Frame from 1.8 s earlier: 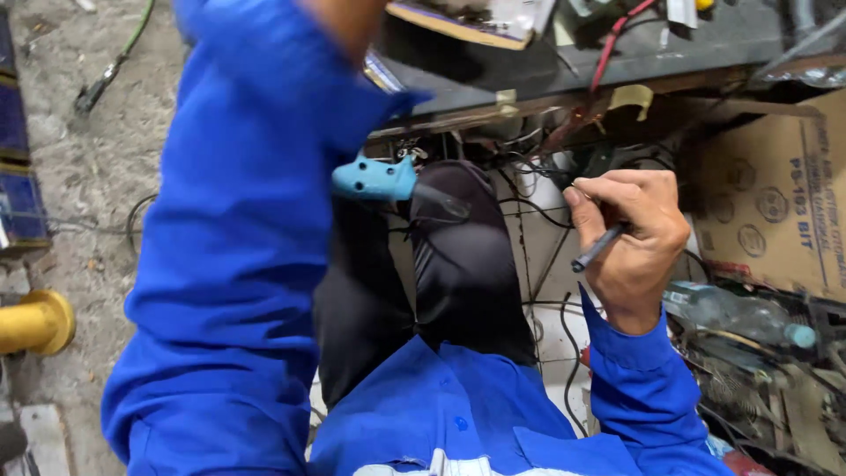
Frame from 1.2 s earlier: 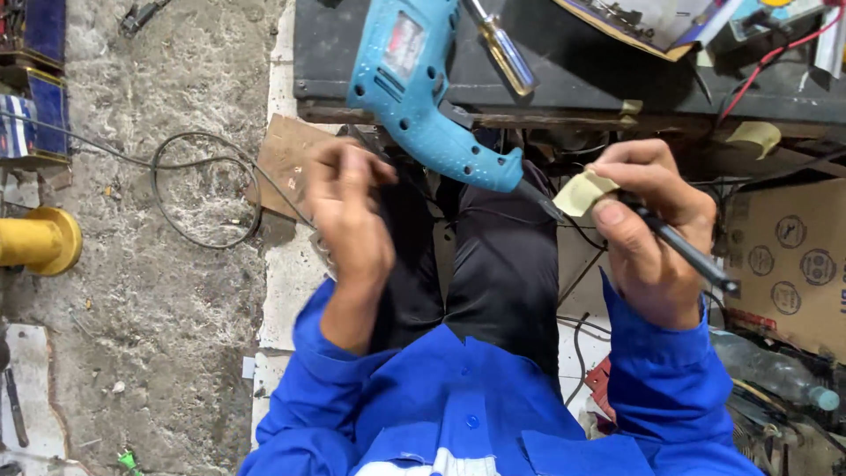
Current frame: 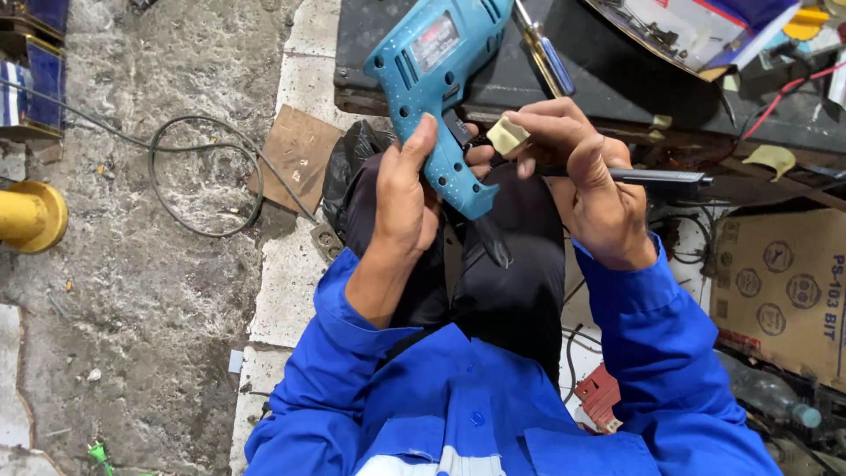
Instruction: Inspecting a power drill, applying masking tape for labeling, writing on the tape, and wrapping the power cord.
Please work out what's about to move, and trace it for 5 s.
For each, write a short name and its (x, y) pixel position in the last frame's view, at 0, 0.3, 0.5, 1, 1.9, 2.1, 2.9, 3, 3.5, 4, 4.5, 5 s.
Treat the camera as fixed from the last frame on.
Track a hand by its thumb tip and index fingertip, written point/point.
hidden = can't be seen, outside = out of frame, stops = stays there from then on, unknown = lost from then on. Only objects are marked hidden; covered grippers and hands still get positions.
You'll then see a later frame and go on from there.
teal corded power drill: (426, 79) (425, 79) (430, 86) (437, 100) (459, 102) (460, 97) (469, 87) (469, 86) (474, 81) (476, 82) (477, 82) (469, 78)
strip of masking tape: (506, 135) (484, 125) (489, 104) (515, 70) (472, 71) (465, 78) (465, 83) (466, 83) (467, 77) (470, 79) (466, 83) (463, 92)
black pen: (632, 176) (599, 143) (590, 137) (604, 114) (547, 58) (535, 56) (544, 58) (543, 57) (543, 62) (536, 67) (554, 42) (495, 66)
left hand: (422, 124)/(452, 114) (381, 135)/(452, 126) (395, 140)/(448, 132) (438, 155)/(441, 131) (471, 183)/(421, 132) (467, 180)/(409, 126) (489, 145)/(444, 106) (489, 144)/(447, 104) (486, 143)/(459, 101) stops
right hand: (587, 144)/(507, 127) (582, 117)/(493, 110) (581, 103)/(497, 89) (620, 70)/(527, 47) (557, 68)/(488, 52) (541, 63)/(475, 59) (522, 70)/(479, 68) (520, 71)/(479, 69) (515, 68)/(475, 61) (498, 60)/(477, 51) (514, 26)/outside (476, 58)/(490, 9)

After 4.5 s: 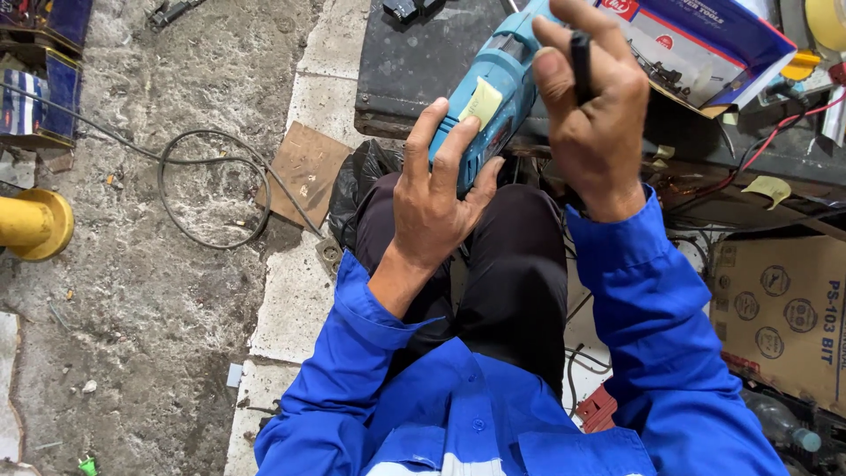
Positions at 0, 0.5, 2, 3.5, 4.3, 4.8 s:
teal corded power drill: (494, 103) (488, 99) (490, 95) (476, 109) (462, 140) (450, 177)
strip of masking tape: (481, 103) (479, 112) (468, 85) (440, 38) hidden hidden
black pen: (582, 71) (525, 92) (659, 16) (700, 105) (700, 105) hidden
screwdriver with blue and clear handle: (557, 91) (557, 91) (557, 91) (561, 75) (590, 100) hidden
left hand: (496, 159)/(470, 121) (496, 161)/(475, 122) (484, 148)/(475, 101) (449, 147)/(459, 148) (400, 147)/(462, 134) (487, 276)/(500, 269)
right hand: (535, 53)/(535, 23) (494, 80)/(510, 35) (681, 33)/(680, 8) (569, 87)/(572, 58) (460, 304)/(453, 285) (475, 293)/(473, 289)

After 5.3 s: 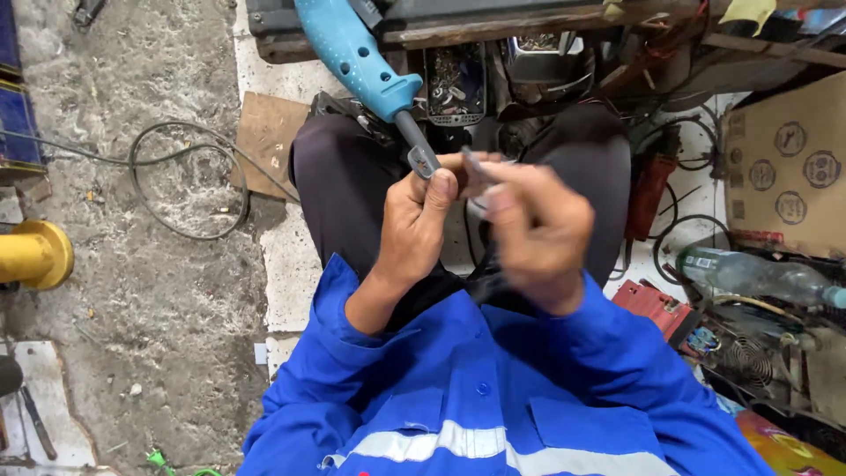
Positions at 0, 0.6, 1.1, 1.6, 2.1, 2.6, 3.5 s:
left hand: (454, 170)/(487, 161) (414, 160)/(479, 154) (421, 156)/(464, 185) (415, 164)/(452, 184) (435, 143)/(471, 170) (403, 133)/(433, 161) (416, 162)/(459, 143)
right hand: (490, 188)/(478, 166) (496, 260)/(497, 250) (494, 250)/(488, 244) (607, 96)/(596, 126) (466, 222)/(455, 192) (523, 197)/(538, 223) (435, 205)/(420, 173)

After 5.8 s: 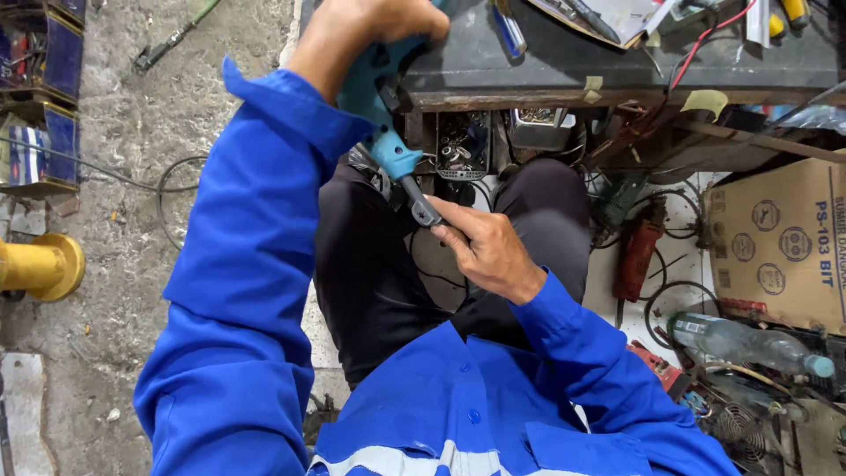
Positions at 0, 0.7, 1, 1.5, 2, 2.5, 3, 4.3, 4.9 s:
teal corded power drill: (366, 79) (234, 160) (207, 219) (328, 297) (243, 208) (222, 197) (238, 263) (281, 204) (323, 242)
left hand: (433, 31)/(413, 44) (283, 143)/(210, 55) (257, 219)/(197, 116) (345, 318)/(363, 211) (311, 193)/(196, 104) (243, 155)/(169, 111) (285, 268)/(270, 162) (328, 193)/(206, 122) (355, 233)/(275, 201)
right hand: (440, 230)/(426, 198) (486, 273)/(496, 269) (575, 228)/(566, 216) (418, 194)/(426, 155) (427, 195)/(419, 186) (417, 314)/(393, 292) (437, 301)/(434, 288) (391, 271)/(387, 213) (390, 286)/(365, 232)

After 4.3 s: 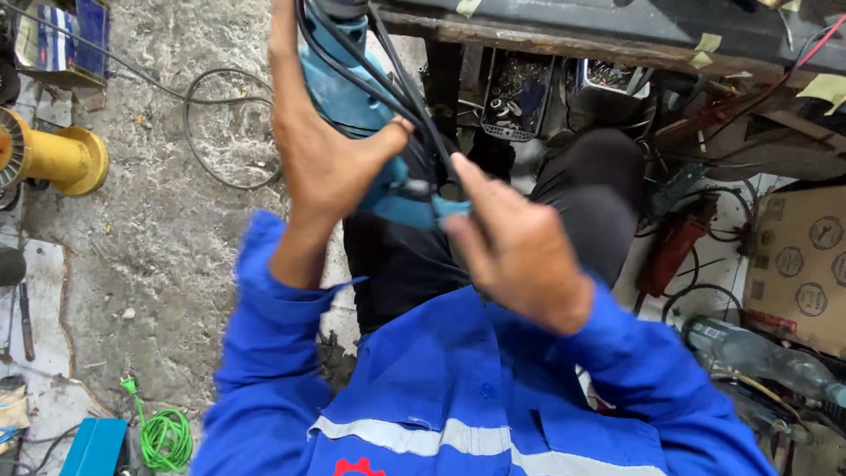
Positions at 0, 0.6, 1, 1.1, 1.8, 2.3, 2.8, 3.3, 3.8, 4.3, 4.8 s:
teal corded power drill: (364, 119) (381, 173) (374, 181) (368, 192) (367, 196) (375, 198) (379, 202) (380, 212) (379, 214) (387, 196) (382, 191)
left hand: (402, 117)/outside (408, 170)/(327, 116) (390, 178)/(334, 119) (356, 167)/(322, 117) (346, 155)/(329, 120) (355, 155)/(338, 121) (361, 164)/(345, 127) (367, 176)/(357, 135) (368, 170)/(363, 131) (379, 139)/(369, 116) (353, 129)/(346, 114)
right hand: (456, 220)/(469, 153) (434, 233)/(426, 171) (437, 225)/(411, 182) (437, 225)/(411, 186) (469, 247)/(452, 217) (488, 231)/(478, 225) (488, 196)/(486, 194) (507, 213)/(485, 193) (530, 217)/(531, 210) (519, 148)/(522, 139) (500, 210)/(477, 186)

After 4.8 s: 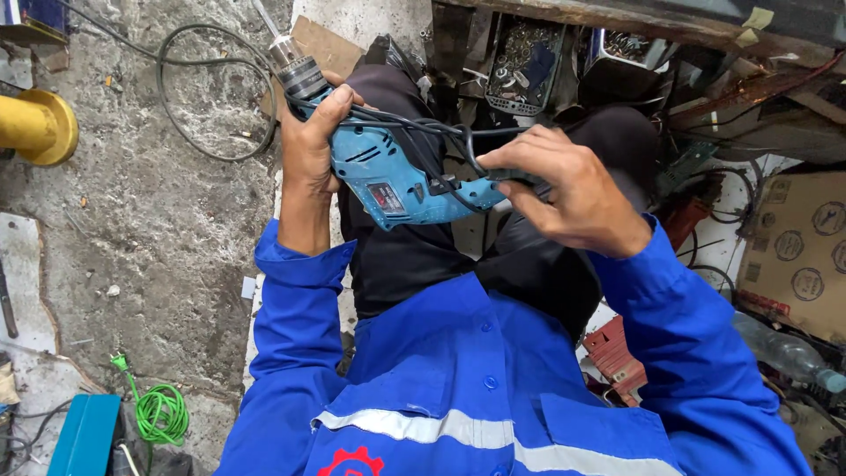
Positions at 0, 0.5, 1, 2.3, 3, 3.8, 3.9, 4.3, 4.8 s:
teal corded power drill: (377, 167) (378, 168) (375, 177) (374, 181) (380, 179) (383, 168) (380, 166) (378, 193) (270, 267)
left hand: (344, 96)/(335, 79) (349, 98)/(343, 81) (342, 107)/(339, 82) (296, 117)/(321, 69) (280, 103)/(352, 97) (291, 97)/(349, 81) (274, 110)/(340, 79) (388, 229)/(367, 186) (270, 273)/(276, 231)
right hand: (507, 190)/(482, 162) (491, 153)/(487, 163) (530, 156)/(514, 127) (539, 123)/(530, 134) (414, 246)/(411, 165) (459, 195)/(419, 160) (461, 190)/(417, 156) (466, 216)/(408, 173) (403, 262)/(385, 236)

